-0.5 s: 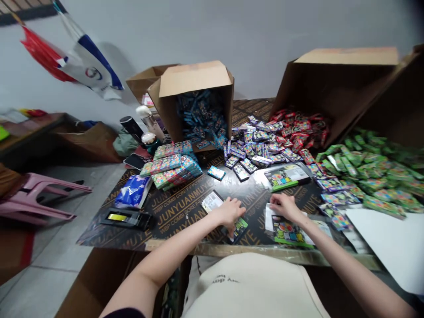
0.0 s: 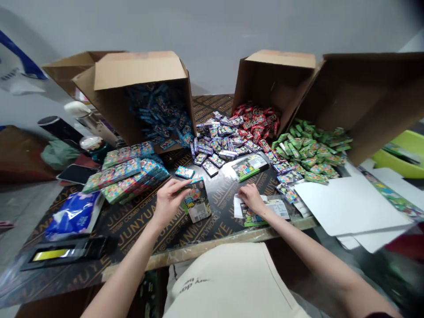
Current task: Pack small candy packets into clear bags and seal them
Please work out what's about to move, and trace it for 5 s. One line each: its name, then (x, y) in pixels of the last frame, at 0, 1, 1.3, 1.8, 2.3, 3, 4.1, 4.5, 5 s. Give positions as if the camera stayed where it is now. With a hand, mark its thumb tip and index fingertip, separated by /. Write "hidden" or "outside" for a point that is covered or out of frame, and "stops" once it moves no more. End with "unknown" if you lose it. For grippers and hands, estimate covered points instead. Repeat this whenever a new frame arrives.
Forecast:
clear bag with printed card and candy packets: (197, 200) (202, 204) (197, 210) (189, 214) (192, 213) (141, 209) stops
clear bag with printed card: (250, 167) (250, 167) (250, 167) (250, 167) (250, 167) (249, 168) (197, 219) (194, 214) (194, 222)
left hand: (189, 189)/(192, 180) (193, 202)/(195, 198) (190, 206)/(195, 204) (187, 207)/(189, 207) (192, 203)/(187, 201) (168, 214)/(164, 199) (207, 216)/(214, 200) (202, 214)/(209, 195) (201, 217)/(210, 203)
right hand: (239, 194)/(239, 196) (241, 199)/(239, 202) (241, 200)/(239, 205) (192, 199)/(197, 200) (186, 200)/(191, 192) (252, 173)/(243, 169) (211, 212)/(205, 193) (207, 199)/(210, 197) (205, 214)/(201, 203)

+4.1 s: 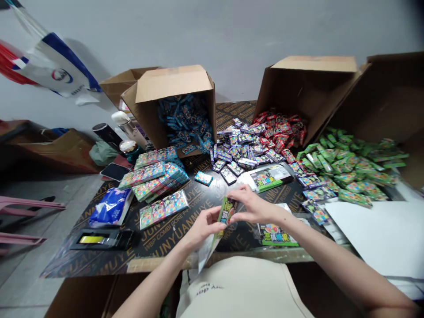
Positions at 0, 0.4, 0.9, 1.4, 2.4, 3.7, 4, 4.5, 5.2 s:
clear bag with printed card: (218, 229) (215, 223) (215, 231) (213, 226) (231, 220) (229, 230) (216, 225) (209, 219) (209, 219)
blue candy packet: (203, 178) (203, 178) (203, 178) (203, 178) (203, 178) (203, 178) (203, 178) (202, 178) (228, 204)
left hand: (228, 227)/(234, 210) (223, 224)/(230, 205) (222, 227)/(230, 213) (213, 208)/(218, 211) (222, 210)/(227, 202) (223, 221)/(226, 216) (199, 208)/(199, 208) (173, 216)/(173, 217) (225, 205)/(228, 205)
right hand: (231, 224)/(226, 203) (228, 209)/(230, 207) (225, 224)/(221, 212) (225, 200)/(221, 188) (238, 189)/(235, 195) (239, 216)/(232, 211) (235, 231)/(230, 213) (208, 186)/(206, 175) (233, 215)/(228, 190)

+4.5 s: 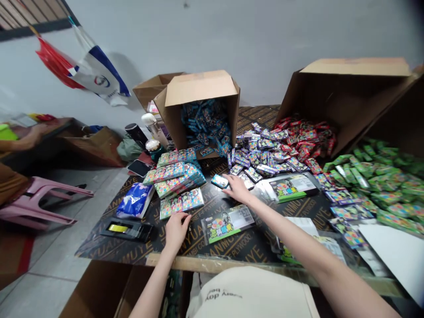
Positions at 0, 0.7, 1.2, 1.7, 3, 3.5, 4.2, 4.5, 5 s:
clear bag with printed card: (229, 223) (229, 223) (227, 220) (225, 218) (217, 221) (221, 218) (231, 212) (222, 211) (226, 215)
blue candy packet: (220, 182) (247, 211) (261, 215) (252, 212) hidden hidden hidden hidden hidden
purple candy packet: (246, 180) (246, 180) (246, 180) (246, 180) (249, 220) (252, 216) (261, 206) (261, 210) (257, 217)
left hand: (191, 217)/(190, 218) (245, 213)/(247, 213) (240, 231)/(240, 199) (235, 230)/(232, 196) (227, 236)/(231, 203) (232, 231)/(232, 200) (236, 224)/(234, 197) (231, 222)/(227, 194) (233, 227)/(237, 195)
right hand: (226, 191)/(224, 179) (253, 224)/(250, 197) (265, 228)/(255, 204) (251, 212)/(248, 192) (255, 231)/(245, 204) (258, 228)/(249, 199) (249, 217)/(243, 218) (257, 219)/(255, 198) (259, 230)/(248, 202)

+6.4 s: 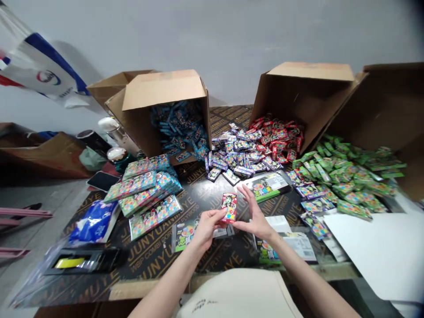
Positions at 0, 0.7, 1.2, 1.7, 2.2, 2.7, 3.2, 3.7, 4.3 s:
clear bag with printed card: (202, 231) (206, 230) (209, 223) (206, 226) (205, 232) (205, 232) (208, 230) (229, 222) (234, 240)
red candy packet: (229, 208) (235, 226) hidden hidden hidden hidden hidden hidden hidden
green candy packet: hidden hidden hidden hidden (264, 215) (234, 212) (236, 227) hidden hidden
left hand: (228, 210)/(232, 217) (215, 242)/(213, 206) (219, 231)/(215, 202) (217, 231)/(216, 209) (250, 231)/(244, 212) (230, 224)/(230, 224) (214, 246)/(212, 207) (225, 217)/(225, 212) (223, 211)/(226, 208)
right hand: (234, 222)/(240, 189) (237, 243)/(233, 207) (275, 196)/(279, 181) (327, 190)/(334, 183) (266, 200)/(267, 209) (237, 228)/(241, 197) (242, 239)/(236, 207) (241, 192)/(239, 188) (239, 210)/(239, 204)

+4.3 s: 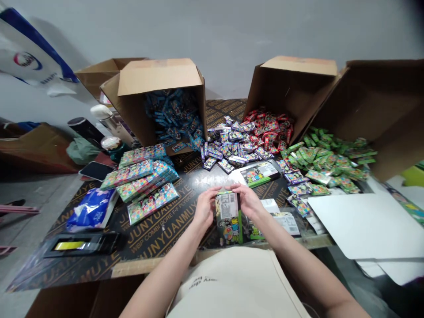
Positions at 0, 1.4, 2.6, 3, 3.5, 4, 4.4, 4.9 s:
clear bag with printed card: (229, 216) (236, 218) (233, 220) (217, 216) (212, 206) (220, 223) stops
left hand: (219, 192)/(222, 190) (227, 199)/(234, 199) (230, 198)/(228, 201) (214, 206)/(215, 194) (230, 219)/(234, 205) (216, 203)/(216, 200) (217, 208)/(217, 209) (214, 210)/(223, 208)
right hand: (233, 191)/(233, 186) (268, 197)/(267, 197) (225, 191)/(229, 191) (257, 196)/(258, 196) (259, 201)/(257, 202) (229, 197)/(229, 181) (230, 201)/(230, 188) (230, 192)/(233, 191)

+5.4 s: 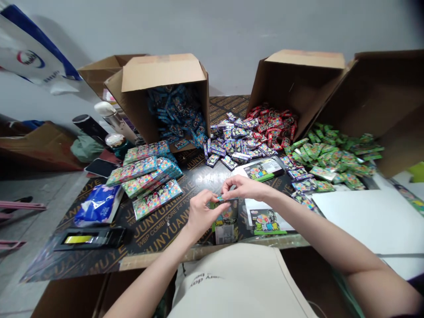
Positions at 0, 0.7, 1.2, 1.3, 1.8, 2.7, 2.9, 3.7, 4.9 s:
clear bag with printed card: (225, 220) (224, 219) (173, 201) (165, 200) (158, 197) stops
clear bag with printed card: (263, 170) (263, 170) (262, 172) (262, 173) (216, 184) (213, 212) (214, 215) (230, 200) (231, 218)
left hand: (225, 204)/(219, 206) (226, 222)/(231, 213) (191, 203)/(184, 184) (182, 201)/(173, 183) (224, 202)/(210, 175) (217, 199)/(223, 197) (214, 198)/(220, 200) (229, 210)/(228, 198) (226, 201)/(225, 199)
right hand: (222, 198)/(227, 198) (221, 193)/(224, 185) (263, 181)/(254, 170) (261, 180)/(252, 173) (227, 190)/(217, 182) (225, 198)/(226, 169) (224, 189)/(219, 187) (240, 172)/(233, 176) (237, 198)/(234, 197)

